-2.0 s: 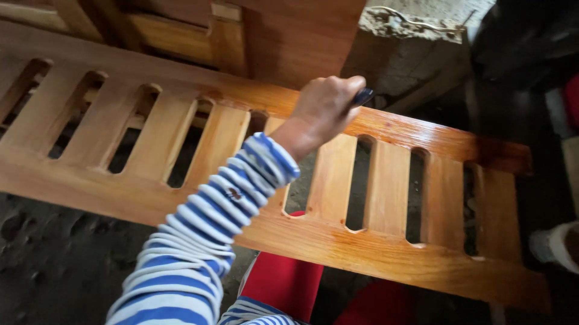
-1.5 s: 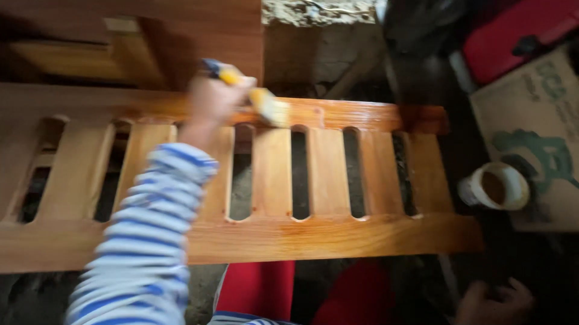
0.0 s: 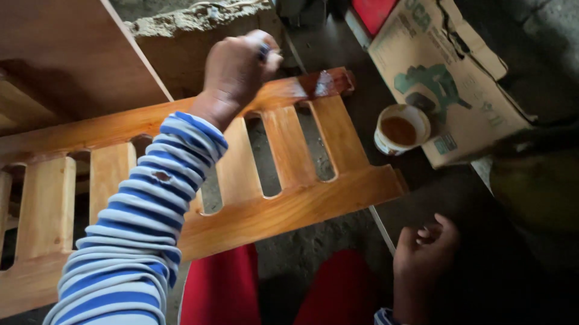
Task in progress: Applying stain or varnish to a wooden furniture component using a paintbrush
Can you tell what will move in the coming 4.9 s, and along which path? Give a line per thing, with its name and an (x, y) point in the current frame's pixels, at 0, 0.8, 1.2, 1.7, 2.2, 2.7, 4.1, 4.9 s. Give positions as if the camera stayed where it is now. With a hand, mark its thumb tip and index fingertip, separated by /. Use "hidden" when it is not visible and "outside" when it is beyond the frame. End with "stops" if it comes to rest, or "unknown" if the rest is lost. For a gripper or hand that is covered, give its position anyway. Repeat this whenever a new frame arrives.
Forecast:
paintbrush with yellow and blue handle: (263, 56) (360, 162) (356, 117) (363, 153) (340, 88) (360, 144) (285, 115) (287, 128)
left hand: (275, 56)/(271, 52) (355, 158)/(354, 162) (357, 121)/(352, 120) (371, 173)/(367, 169) (346, 94)/(356, 93) (365, 155)/(353, 154) (286, 118)/(272, 127) (278, 125)/(280, 130)

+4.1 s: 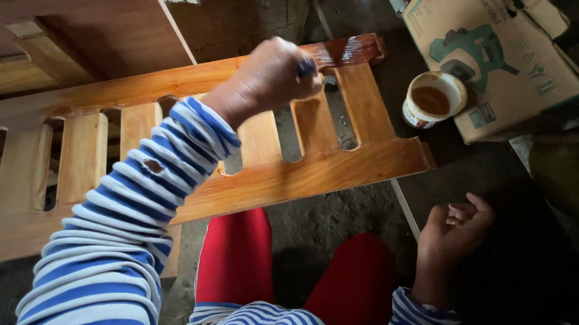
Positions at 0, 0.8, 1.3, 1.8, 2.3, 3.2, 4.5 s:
paintbrush with yellow and blue handle: (309, 74) (311, 91) (345, 48) (391, 83) (375, 62) (375, 115) (236, 188)
left hand: (310, 78)/(295, 86) (301, 87)/(304, 93) (361, 56)/(351, 54) (390, 100)/(381, 91) (375, 64)/(366, 67) (364, 107)/(362, 118) (238, 174)/(235, 186)

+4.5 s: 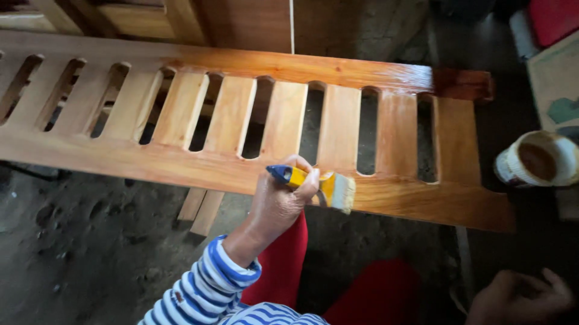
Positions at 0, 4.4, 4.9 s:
paintbrush with yellow and blue handle: (312, 184) (131, 169) (232, 182)
left hand: (318, 172)/(312, 182) (151, 161)/(147, 170) (230, 164)/(226, 179)

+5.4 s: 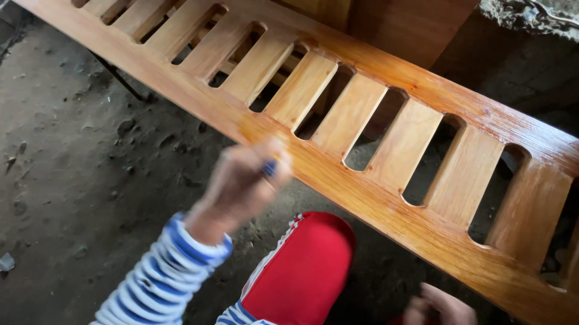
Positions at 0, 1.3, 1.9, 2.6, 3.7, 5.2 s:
paintbrush with yellow and blue handle: (272, 161) (357, 179) (523, 148) (483, 224) (559, 241) (556, 261)
left hand: (284, 161)/(281, 172) (371, 188)/(363, 184) (527, 169)/(508, 145) (484, 244)/(467, 225) (550, 224)/(546, 231) (540, 247)/(558, 258)
right hand: (413, 306)/(422, 286) (470, 208)/(463, 204) outside outside outside outside

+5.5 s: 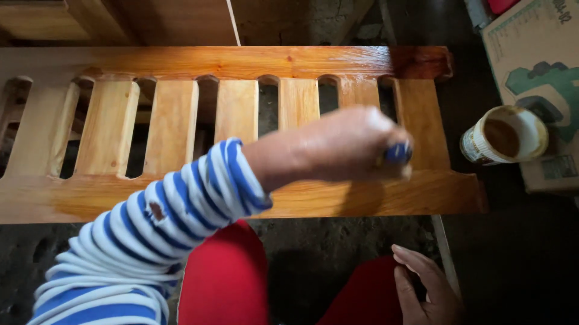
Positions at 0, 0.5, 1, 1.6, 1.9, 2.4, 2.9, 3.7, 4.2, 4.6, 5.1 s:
paintbrush with yellow and blue handle: (391, 156) (421, 137) (419, 134) (433, 143) (341, 61) (312, 85) (311, 79) (342, 132) (324, 81) (331, 110) (327, 64)
left hand: (408, 174)/(393, 164) (425, 139)/(416, 123) (410, 146)/(412, 127) (446, 157)/(445, 148) (355, 45)/(340, 53) (320, 77)/(318, 91) (315, 64)/(310, 71) (332, 142)/(345, 149) (314, 89)/(319, 98) (327, 123)/(334, 123) (323, 60)/(322, 67)
right hand: (399, 267)/(393, 245) (403, 290)/(399, 267) (420, 302)/(415, 281) (407, 309)/(404, 287) (404, 304)/(403, 283) (401, 291)/(396, 268) (394, 279)/(389, 261) (371, 278)/(366, 252) (366, 261)/(368, 243) (370, 259)/(373, 243) (391, 252)/(399, 231)

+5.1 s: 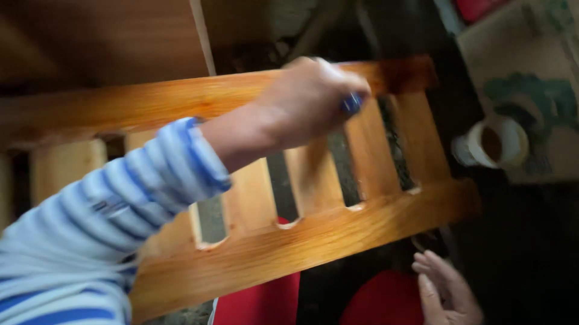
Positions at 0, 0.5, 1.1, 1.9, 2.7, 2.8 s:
paintbrush with yellow and blue handle: (348, 107) (421, 118) (444, 127) (387, 168) (405, 170) (412, 167)
left hand: (343, 102)/(343, 110) (434, 110)/(417, 108) (438, 135)/(441, 119) (381, 154)/(392, 173) (400, 158)/(402, 169) (411, 155)/(407, 170)
right hand: (423, 275)/(424, 252) (482, 243)/(480, 230) (554, 280)/(531, 259) (487, 291)/(466, 273) (517, 234)/(486, 231) (520, 236)/(493, 230)

